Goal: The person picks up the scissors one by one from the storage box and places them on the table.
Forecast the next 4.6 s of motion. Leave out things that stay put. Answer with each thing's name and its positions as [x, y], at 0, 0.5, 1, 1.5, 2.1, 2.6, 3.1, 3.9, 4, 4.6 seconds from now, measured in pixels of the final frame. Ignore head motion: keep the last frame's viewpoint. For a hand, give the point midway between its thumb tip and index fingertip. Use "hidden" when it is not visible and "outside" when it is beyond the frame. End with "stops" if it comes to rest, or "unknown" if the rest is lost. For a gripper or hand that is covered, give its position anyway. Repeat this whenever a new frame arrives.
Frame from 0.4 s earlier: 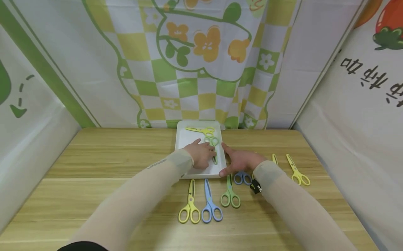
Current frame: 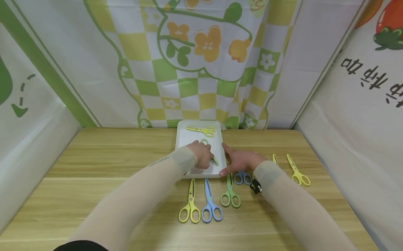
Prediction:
green scissors: [210, 152] [202, 155] [195, 155] [196, 155] [196, 156] [193, 150] [193, 139] [165, 149] [165, 154] [163, 182]
left hand: [204, 159] [197, 153] [182, 140] [179, 141] [179, 147] [177, 146] [175, 139] [148, 150] [148, 154] [148, 185]

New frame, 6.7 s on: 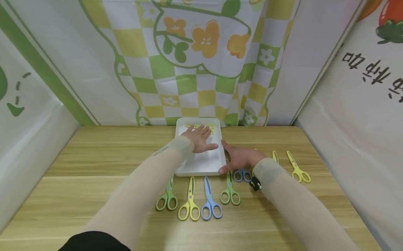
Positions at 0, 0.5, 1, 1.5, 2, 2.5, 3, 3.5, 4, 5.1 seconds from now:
yellow scissors: [201, 127] [201, 128] [195, 130] [196, 134] [199, 141] [196, 143] [193, 136] [168, 137] [152, 160] [159, 165]
left hand: [208, 137] [208, 139] [208, 140] [201, 143] [186, 140] [183, 141] [178, 138] [153, 142] [136, 163] [147, 168]

